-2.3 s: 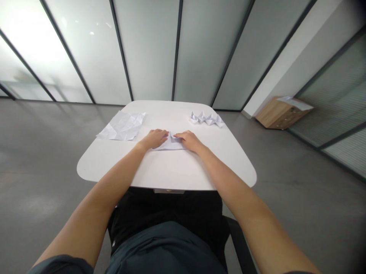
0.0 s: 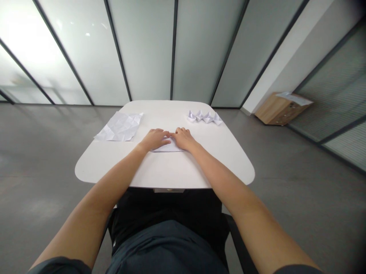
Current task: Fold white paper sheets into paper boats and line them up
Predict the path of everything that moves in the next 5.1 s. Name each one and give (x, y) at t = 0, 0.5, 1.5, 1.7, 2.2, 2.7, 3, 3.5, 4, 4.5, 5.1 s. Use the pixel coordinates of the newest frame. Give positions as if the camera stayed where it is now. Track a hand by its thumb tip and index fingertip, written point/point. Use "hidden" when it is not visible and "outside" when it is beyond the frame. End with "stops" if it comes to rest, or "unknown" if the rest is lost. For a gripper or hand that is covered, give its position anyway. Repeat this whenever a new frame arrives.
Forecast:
white paper sheet with folds: (169, 144) (168, 143) (165, 138) (165, 138) (163, 139) (167, 137) stops
left hand: (169, 142)/(169, 138) (170, 140)/(169, 136) (162, 135)/(160, 132) (161, 135)/(158, 131) (163, 136)/(162, 133) (163, 137)/(164, 137) (162, 144)/(164, 137) (160, 146)/(163, 137) (154, 139)/(157, 137) (155, 134)/(151, 139) (154, 136)/(155, 131)
right hand: (174, 138)/(167, 133) (175, 136)/(168, 133) (182, 137)/(176, 138) (183, 137)/(176, 138) (165, 147)/(165, 139) (172, 144)/(171, 136) (173, 145)/(172, 135) (175, 145)/(172, 137) (182, 141)/(178, 138) (185, 137)/(184, 137) (185, 138)/(183, 131)

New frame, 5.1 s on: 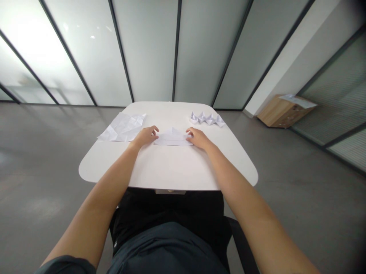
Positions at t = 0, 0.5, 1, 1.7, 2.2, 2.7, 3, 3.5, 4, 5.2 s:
left hand: (157, 137)/(158, 132) (166, 138)/(167, 140) (175, 138)/(170, 133) (168, 135)/(166, 135) (168, 134)/(166, 135) (163, 136)/(160, 136) (161, 137)/(159, 137) (161, 138)/(161, 136) (163, 140)/(163, 134) (162, 138)/(168, 136)
right hand: (187, 139)/(185, 133) (182, 138)/(178, 140) (175, 137)/(177, 135) (176, 137)/(177, 137) (174, 138)/(177, 137) (185, 140)/(187, 137) (187, 140)/(187, 136) (188, 140)/(186, 136) (188, 139)/(186, 136) (188, 138)/(182, 137)

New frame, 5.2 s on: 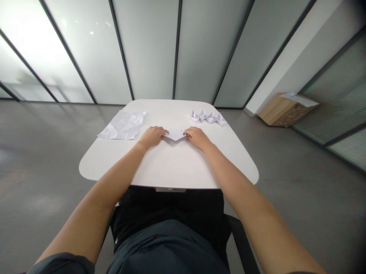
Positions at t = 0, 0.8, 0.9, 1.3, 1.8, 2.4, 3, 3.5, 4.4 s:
left hand: (162, 136)/(168, 134) (167, 139)/(173, 136) (167, 138)/(172, 136) (163, 137)/(167, 136) (158, 136)/(162, 135) (162, 132)/(161, 132) (162, 133)/(163, 126) (172, 135)/(172, 136) (164, 135)/(166, 134)
right hand: (189, 136)/(182, 135) (183, 138)/(175, 136) (184, 138)/(176, 136) (189, 137)/(182, 135) (191, 136)/(186, 135) (191, 134)/(190, 130) (191, 134)/(191, 127) (181, 135)/(178, 135) (182, 136)/(181, 135)

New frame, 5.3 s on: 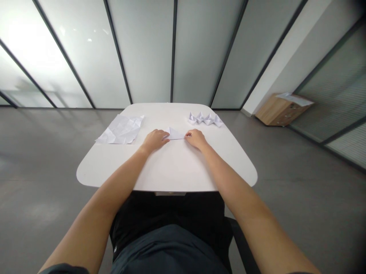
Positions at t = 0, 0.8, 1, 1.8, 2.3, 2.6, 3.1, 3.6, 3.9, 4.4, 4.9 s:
left hand: (168, 140)/(169, 136) (169, 132)/(168, 135) (170, 133)/(170, 134) (162, 131)/(165, 128) (161, 132)/(164, 126) (160, 129)/(164, 127) (165, 132)/(166, 127) (170, 136)/(170, 129) (168, 136)/(168, 129) (167, 137)/(169, 128) (171, 136)/(172, 129)
right hand: (186, 137)/(185, 137) (178, 132)/(186, 126) (174, 132)/(181, 128) (181, 132)/(175, 127) (181, 133)/(175, 127) (181, 131)/(175, 127) (180, 132)/(176, 126) (179, 131)/(176, 125) (179, 135)/(176, 125) (175, 138)/(171, 135) (172, 137)/(172, 136)

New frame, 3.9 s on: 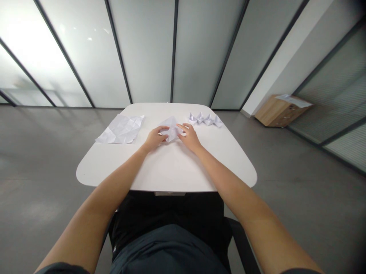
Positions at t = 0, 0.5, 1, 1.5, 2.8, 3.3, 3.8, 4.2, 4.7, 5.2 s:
white paper sheet with folds: (171, 130) (169, 130) (171, 131) (171, 132) (171, 145) (171, 147) (170, 150) (171, 148) (171, 147) (173, 142)
left hand: (168, 137)/(169, 129) (167, 137)/(169, 128) (171, 136)/(172, 130) (170, 135)/(169, 126) (172, 135)/(170, 137) (172, 138)/(170, 140) (172, 140)/(168, 143) (171, 134)/(170, 140) (170, 137)/(170, 137) (167, 139)/(168, 132)
right hand: (179, 135)/(176, 125) (175, 138)/(171, 136) (172, 138)/(173, 136) (176, 139)/(172, 135) (174, 136)/(175, 136) (174, 138)/(174, 140) (175, 136)/(175, 138) (174, 139)/(171, 139) (175, 139)/(172, 137) (180, 137)/(179, 135)

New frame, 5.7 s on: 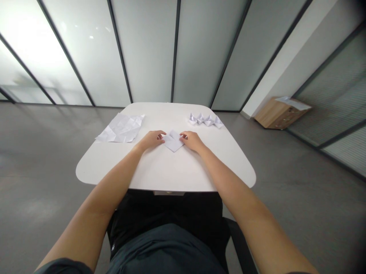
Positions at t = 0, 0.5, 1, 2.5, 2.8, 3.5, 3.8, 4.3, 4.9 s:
left hand: (164, 141)/(166, 136) (160, 140)/(163, 139) (163, 141)/(162, 142) (166, 139)/(167, 140) (166, 138)/(167, 136) (166, 131)/(166, 129) (164, 136)/(166, 135) (161, 140)/(163, 138) (159, 140)/(163, 140)
right hand: (181, 139)/(178, 136) (184, 141)/(181, 141) (183, 141)/(181, 143) (179, 142)/(177, 141) (180, 136)/(179, 137) (181, 130)/(181, 129) (181, 136)/(179, 135) (182, 142)/(179, 140) (183, 141)/(181, 141)

